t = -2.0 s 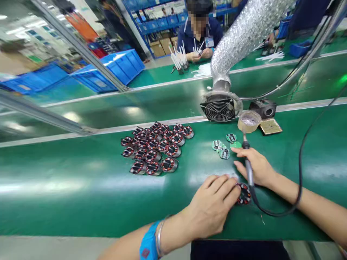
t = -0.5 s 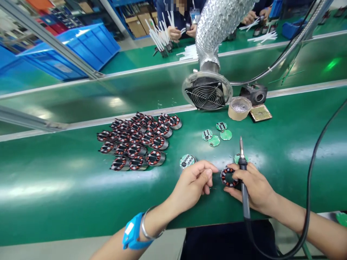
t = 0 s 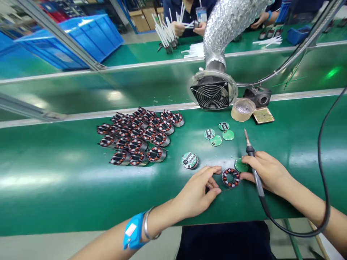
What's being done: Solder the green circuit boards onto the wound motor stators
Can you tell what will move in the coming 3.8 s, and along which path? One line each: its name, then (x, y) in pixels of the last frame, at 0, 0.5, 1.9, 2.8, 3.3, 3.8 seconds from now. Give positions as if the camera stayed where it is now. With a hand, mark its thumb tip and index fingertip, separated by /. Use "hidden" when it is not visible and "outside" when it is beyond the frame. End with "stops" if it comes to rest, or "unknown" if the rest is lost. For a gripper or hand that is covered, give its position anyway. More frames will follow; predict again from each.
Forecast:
soldering iron: (254, 168) (268, 172) (282, 201) (281, 220) (286, 198) (259, 188)
round green circuit board: (241, 165) (243, 175) (235, 176) stops
left hand: (217, 189)/(223, 170) (230, 186)/(231, 169) (230, 182)/(228, 186) (229, 182)/(228, 186) (230, 182)/(228, 187) (233, 190)/(233, 190)
right hand: (242, 173)/(242, 162) (247, 181)/(246, 165) (276, 204)/(263, 185) (278, 216)/(264, 210) (272, 197)/(263, 189) (246, 185)/(240, 182)

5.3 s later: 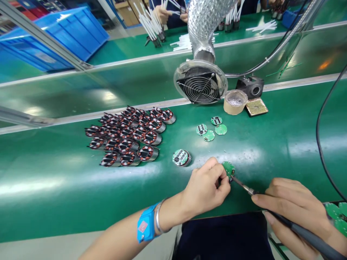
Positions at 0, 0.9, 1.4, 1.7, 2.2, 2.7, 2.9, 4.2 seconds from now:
soldering iron: (277, 213) (244, 178) (245, 177) (245, 178) (257, 178) (267, 207) (266, 210) (244, 155)
left hand: (223, 178)/(223, 183) (214, 184)/(219, 181) (224, 175)/(221, 180) (224, 177)/(219, 180) (219, 175)/(217, 178) (217, 174)/(217, 179) (218, 174)/(217, 179) (218, 179)/(217, 179)
right hand: (272, 208)/(254, 204) (233, 175)/(224, 173) (235, 178)/(224, 168) (236, 176)/(224, 170) (245, 175)/(232, 166) (261, 203)/(244, 196) (260, 206)/(242, 197) (230, 154)/(217, 150)

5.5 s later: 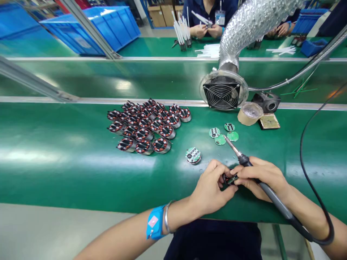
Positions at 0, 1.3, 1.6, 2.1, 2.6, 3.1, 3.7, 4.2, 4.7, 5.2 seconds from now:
soldering iron: (258, 179) (254, 177) (253, 177) (257, 170) (249, 184) (247, 188) stops
wound motor stator: (229, 183) (221, 174) (223, 175) (230, 174) (254, 172) (257, 175) (254, 196) (242, 182) (240, 177) (238, 182)
round green circuit board: (232, 179) (221, 174) (223, 174) (230, 171) (256, 169) (259, 172) (257, 195) (243, 180) (241, 175) (239, 181)
left hand: (235, 188)/(231, 179) (227, 179)/(227, 172) (225, 178)/(229, 174) (237, 190)/(238, 176) (231, 187)/(242, 171) (235, 189)/(239, 173) (238, 188)/(240, 175) (222, 178)/(227, 175) (223, 176)/(226, 177) (223, 176)/(223, 177)
right hand: (239, 178)/(237, 179) (241, 181)/(233, 172) (240, 182)/(233, 175) (238, 192)/(243, 167) (231, 189)/(239, 173) (235, 188)/(237, 171) (235, 189)/(238, 171) (232, 190)/(236, 172) stops

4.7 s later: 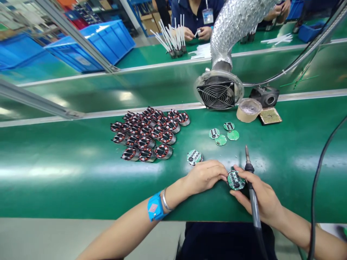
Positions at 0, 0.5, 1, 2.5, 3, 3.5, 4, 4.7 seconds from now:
soldering iron: (252, 189) (252, 189) (251, 188) (267, 172) (264, 170) (262, 168) (239, 159) (244, 172)
wound motor stator: (236, 181) (236, 189) (239, 194) (175, 123) (190, 78) (167, 86) stops
round green circuit board: (236, 180) (236, 187) (239, 193) (173, 120) (191, 77) (166, 84) stops
wound motor stator: (184, 118) (184, 118) (184, 118) (184, 118) (184, 118) (189, 126) (205, 161) (231, 172)
left hand: (226, 177)/(229, 178) (227, 177)/(227, 178) (240, 195)/(234, 175) (192, 154)/(193, 138) (195, 90)/(193, 78) (193, 135)/(196, 125) (211, 173)/(214, 149) (205, 160)/(209, 149)
right hand: (236, 190)/(238, 174) (236, 190)/(238, 173) (237, 189)/(237, 174) (251, 178)/(253, 167) unknown

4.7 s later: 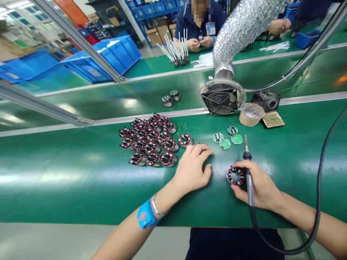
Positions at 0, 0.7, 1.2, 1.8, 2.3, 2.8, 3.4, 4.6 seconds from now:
soldering iron: (249, 176) (258, 181) (255, 180) (255, 181) (261, 179) (274, 181) (262, 180) (286, 224)
wound motor stator: (236, 176) (243, 178) (242, 176) (243, 178) (248, 176) (245, 175) (246, 178) (247, 180)
round green circuit board: (224, 144) (224, 144) (224, 144) (224, 144) (225, 146) (250, 175) stops
left hand: (210, 163)/(213, 152) (219, 168)/(216, 167) (227, 176)/(222, 183) (215, 172)/(207, 181) (224, 147)/(225, 142) (234, 165)/(238, 163) (245, 179)/(239, 178) (241, 180)/(242, 183)
right hand: (236, 182)/(236, 165) (246, 189)/(243, 169) (246, 187)/(241, 171) (246, 188)/(241, 171) (250, 187)/(247, 166) (256, 184)/(253, 171) (253, 184)/(244, 169) (286, 221)/(270, 208)

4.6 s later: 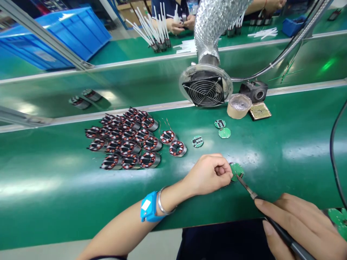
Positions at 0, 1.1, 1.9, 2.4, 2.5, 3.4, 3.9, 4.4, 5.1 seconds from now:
soldering iron: (273, 220) (268, 223) (254, 181) (256, 185) (253, 187) (279, 222) (276, 226) (289, 202) (256, 179)
left hand: (229, 176)/(230, 179) (228, 175)/(228, 179) (222, 178)/(225, 177) (237, 180)/(232, 182) (234, 180)/(230, 183) (228, 181)/(230, 185) (228, 179)/(229, 184) (229, 179)/(230, 184) (237, 179)/(234, 180)
right hand: (272, 216)/(256, 207) (265, 215)/(249, 205) (241, 177)/(235, 171) (246, 178)/(235, 175) (245, 180)/(231, 177) (278, 219)/(262, 211) (276, 222)/(255, 212) (270, 194)/(261, 188) (242, 177)/(236, 168)

